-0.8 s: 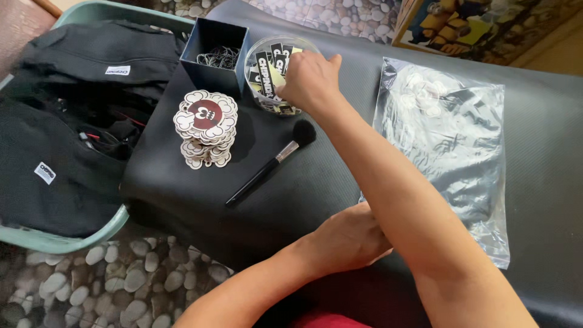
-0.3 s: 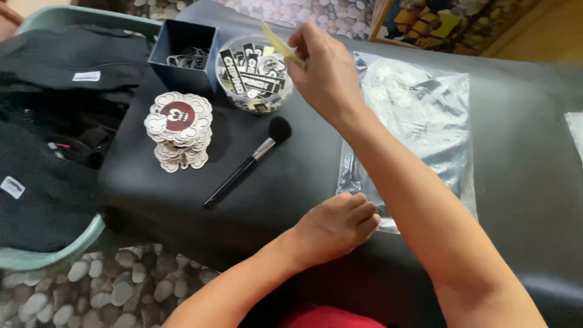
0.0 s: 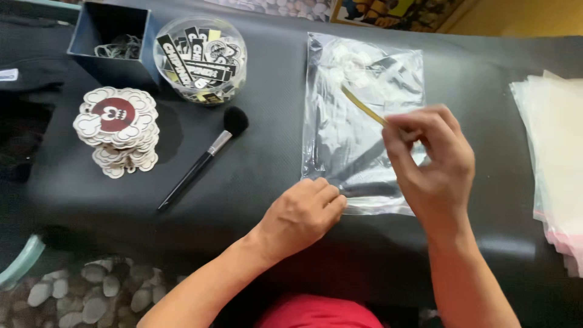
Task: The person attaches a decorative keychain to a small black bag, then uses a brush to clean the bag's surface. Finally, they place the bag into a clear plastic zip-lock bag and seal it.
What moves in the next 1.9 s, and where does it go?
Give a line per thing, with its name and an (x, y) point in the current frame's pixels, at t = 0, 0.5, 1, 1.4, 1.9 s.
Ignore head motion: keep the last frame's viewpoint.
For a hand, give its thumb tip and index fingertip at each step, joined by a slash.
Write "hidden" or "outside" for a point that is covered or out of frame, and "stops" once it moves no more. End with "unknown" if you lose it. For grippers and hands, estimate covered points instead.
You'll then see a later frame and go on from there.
long black sticker with white lettering: (363, 107) (385, 207) (366, 186) (360, 173) (359, 164)
clear zip-lock bag containing black fabric item: (364, 125) (382, 127) (379, 125) (379, 123) (376, 127)
left hand: (341, 200)/(333, 210) (354, 188)/(350, 191) (355, 193)/(350, 193) (355, 196)/(349, 197) (346, 212)/(347, 203)
right hand: (388, 129)/(388, 126) (399, 227)/(396, 220) (378, 206)/(375, 210) (367, 201)/(362, 196) (417, 225)/(426, 210)

